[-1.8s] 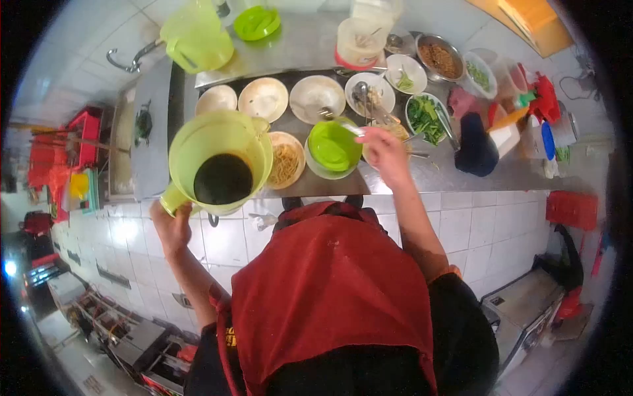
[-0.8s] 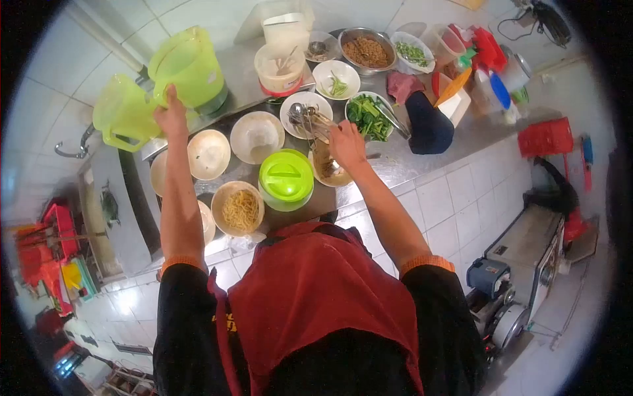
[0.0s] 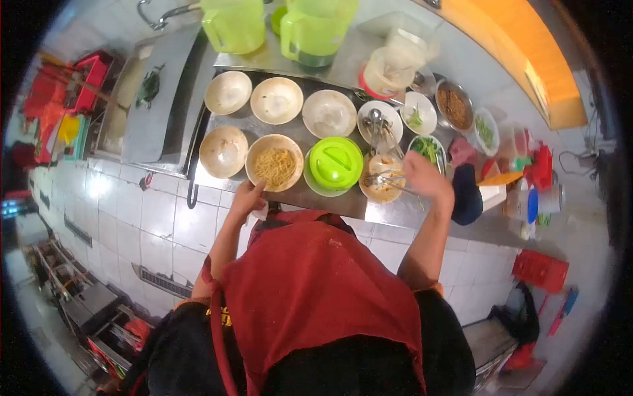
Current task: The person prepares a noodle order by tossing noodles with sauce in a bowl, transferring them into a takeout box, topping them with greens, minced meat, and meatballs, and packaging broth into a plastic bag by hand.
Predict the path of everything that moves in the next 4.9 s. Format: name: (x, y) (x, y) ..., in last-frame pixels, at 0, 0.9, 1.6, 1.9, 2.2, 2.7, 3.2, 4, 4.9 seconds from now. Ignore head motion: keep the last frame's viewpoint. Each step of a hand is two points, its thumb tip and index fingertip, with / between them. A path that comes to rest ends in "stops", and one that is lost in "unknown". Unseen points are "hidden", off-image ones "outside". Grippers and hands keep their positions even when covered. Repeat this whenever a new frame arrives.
cream noodle mixing bowl: (274, 163) (269, 170) (301, 171) (347, 180) (405, 227) (460, 264) (487, 270) (496, 249) (499, 241)
metal fork: (394, 147) (317, 164) (373, 165) (424, 214) (435, 259) (529, 297) (504, 298) (529, 284) (512, 256)
portion of yellow noodles: (274, 165) (274, 171) (315, 155) (364, 180) (404, 227) (496, 257) (489, 271) (488, 245) (494, 239)
left hand: (264, 177)/(264, 185) (234, 166)/(255, 153) (262, 143)/(295, 140) (318, 138)/(354, 145) (406, 185)/(418, 199) (470, 238)/(476, 243) (500, 250)/(497, 257) (508, 223)/(506, 235) (512, 214)/(509, 229)
right hand: (408, 163)/(406, 163) (339, 171)/(338, 174) (404, 179)/(399, 186) (445, 234)/(444, 231) (448, 277)/(449, 279) (530, 310)/(522, 310) (509, 310)/(507, 314) (532, 297)/(530, 299) (516, 261)/(513, 265)

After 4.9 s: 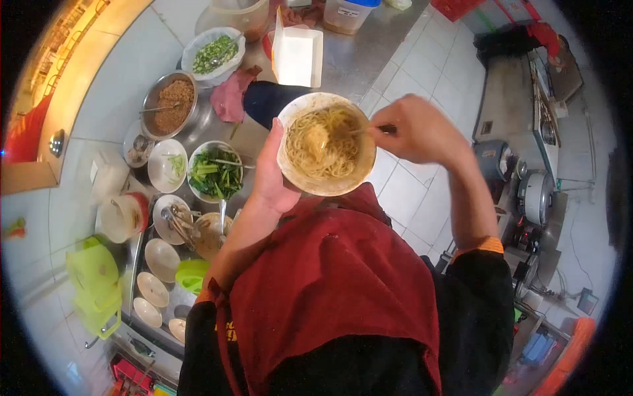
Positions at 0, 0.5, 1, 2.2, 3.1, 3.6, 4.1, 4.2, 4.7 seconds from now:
cream noodle mixing bowl: (326, 145) (329, 60) (300, 51) (326, 22) (201, 163) (205, 336) (200, 312) (198, 311) (194, 312)
metal fork: (366, 130) (361, 46) (320, 38) (367, 43) (364, 42) (368, 48) (189, 233) (185, 237) hidden
portion of yellow noodles: (324, 143) (316, 82) (292, 62) (341, 58) stops
white and orange takeout box: (298, 54) (298, 54) (298, 54) (338, 53) stops
left hand: (274, 119)/(314, 113) (295, 53)/(312, 48) (291, 45)/(281, 59) (327, 38)/(303, 22) (186, 202)/(175, 183) (213, 348)/(204, 343) (207, 317)/(209, 308) (205, 315)/(209, 306) (200, 321)/(207, 313)
right hand: (380, 126)/(388, 131) (371, 42)/(373, 48) (334, 40)/(326, 38) (380, 38)/(378, 41) (378, 38)/(372, 39) (392, 36)/(395, 42) (197, 230)/(202, 230) (189, 234)/(193, 236) (244, 168)/(238, 144)

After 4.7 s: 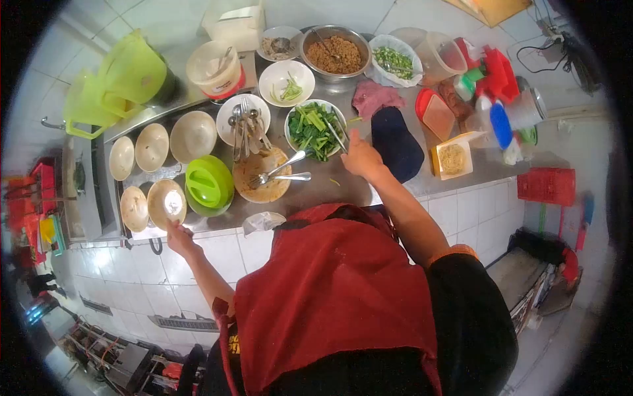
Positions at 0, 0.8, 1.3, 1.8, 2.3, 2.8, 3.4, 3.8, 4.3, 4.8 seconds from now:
metal tongs: (337, 135) (340, 135) (332, 140) (333, 137) (427, 159) (468, 163) (480, 161) (481, 166) (475, 158) (497, 166)
portion of leafy greens: hidden hidden hidden hidden (397, 131) (459, 146) (464, 148) (458, 148) stops
left hand: (167, 217)/(178, 216) (141, 199)/(152, 198) (143, 199)/(154, 197) (144, 205)/(153, 205) (164, 142)/(175, 145) (320, 75)/(327, 86) (341, 83)/(349, 95) (325, 87)/(333, 99) (316, 92)/(326, 106) (306, 104)/(315, 117)
right hand: (345, 152)/(357, 134) (357, 146)/(356, 140) (348, 153)/(351, 151) (351, 146)/(347, 138) (445, 181)/(435, 168) (473, 178)/(468, 174) (485, 173)/(480, 175) (484, 173)/(481, 172) (480, 168)/(478, 169) (506, 184)/(504, 176)

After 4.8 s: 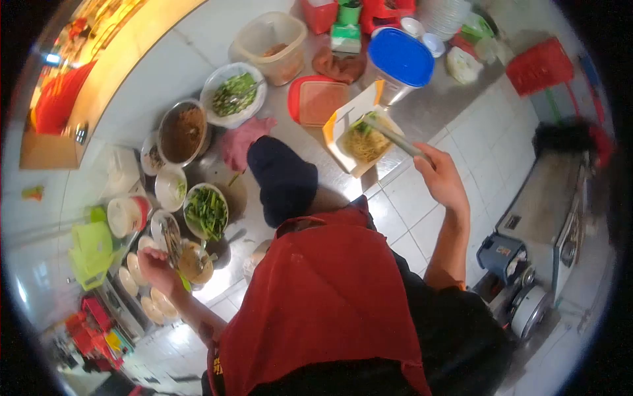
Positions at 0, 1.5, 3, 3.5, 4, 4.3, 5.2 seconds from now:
metal tongs: (394, 137) (190, 225) (378, 135) (388, 137) (224, 216) (203, 225) (210, 213)
left hand: (143, 249)/(152, 253) (147, 313)/(152, 311) (144, 270)/(151, 272) (142, 273)/(147, 273) (136, 289)/(142, 287) (147, 302)/(154, 300) (187, 145)/(187, 145)
right hand: (422, 155)/(417, 142) (212, 223)/(208, 212) (388, 143)/(389, 140) (403, 152)/(407, 149) (254, 217)/(255, 206) (221, 225)/(220, 208) (290, 222)/(287, 202)

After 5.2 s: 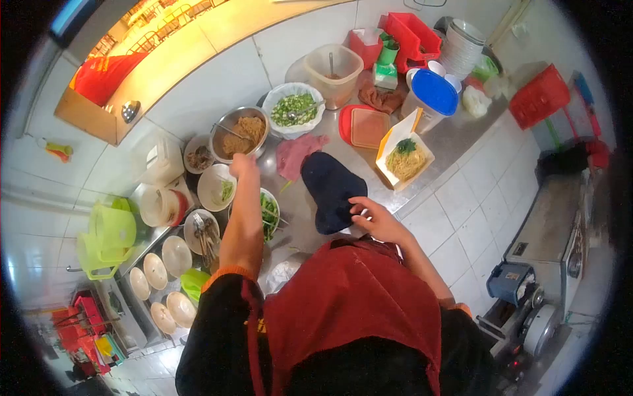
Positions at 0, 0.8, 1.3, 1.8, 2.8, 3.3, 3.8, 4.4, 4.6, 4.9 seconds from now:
steel bowl of minced meat: (239, 134) (339, 193) (368, 208) (371, 207) (356, 190) (363, 191) (356, 195) (325, 189) (321, 190) (307, 188)
metal meat spoon: (232, 132) (337, 198) (353, 208) (353, 227) (414, 158) (334, 212) (374, 204) (417, 158) (333, 183) (321, 205)
left hand: (240, 149)/(239, 150) (303, 212)/(309, 204) (331, 221)/(338, 217) (336, 220)/(343, 215) (326, 212)/(328, 204) (329, 210)/(335, 203) (323, 215)/(326, 207) (296, 212)/(297, 204) (293, 213)/(294, 205) (277, 212)/(278, 206)
right hand: (355, 217)/(352, 200) (362, 186)/(363, 184) (383, 217)/(383, 215) (379, 230)/(379, 233) (426, 169)/(426, 163) (377, 214)/(376, 214) (409, 203)/(403, 209) (425, 173)/(425, 166) (377, 192)/(370, 185) (360, 200)/(354, 184)

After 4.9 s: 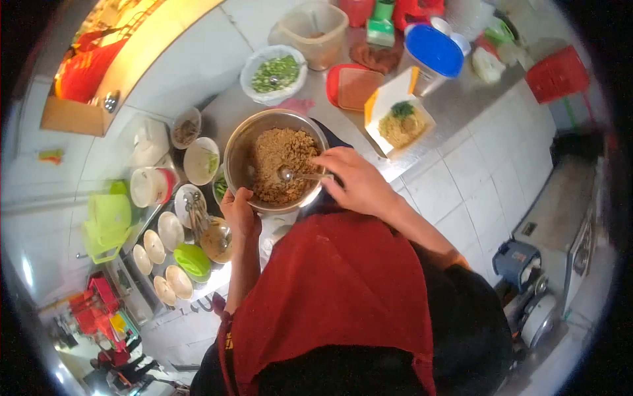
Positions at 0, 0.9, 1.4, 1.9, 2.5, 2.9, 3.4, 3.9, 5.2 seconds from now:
steel bowl of minced meat: (277, 161) (222, 111) stops
metal meat spoon: (302, 175) (218, 111) (218, 111) (218, 111) (218, 111) hidden hidden hidden hidden
metal scallion spoon: hidden (273, 72) (274, 81) (280, 57) (436, 94) (428, 123) (424, 122) (421, 123) hidden
dark navy cap: (331, 139) (331, 139) (331, 139) (331, 139) (319, 159) (304, 186) (293, 209) (277, 222) (299, 196)
left hand: (247, 188)/(248, 182) (227, 145)/(233, 147) (199, 207)/(207, 206) (278, 184)/(272, 172) (300, 172)/(297, 166) (282, 195)/(279, 191) (268, 227)/(263, 222) (277, 277)/(278, 282) (321, 203)/(321, 186)
right hand: (327, 177)/(321, 159) (281, 73)/(283, 71) (283, 81)/(286, 80) (288, 58)/(290, 64) (456, 105)/(452, 112) (440, 130)/(435, 135) (436, 130)/(432, 130) (436, 135)/(432, 124) (347, 195)/(333, 161)

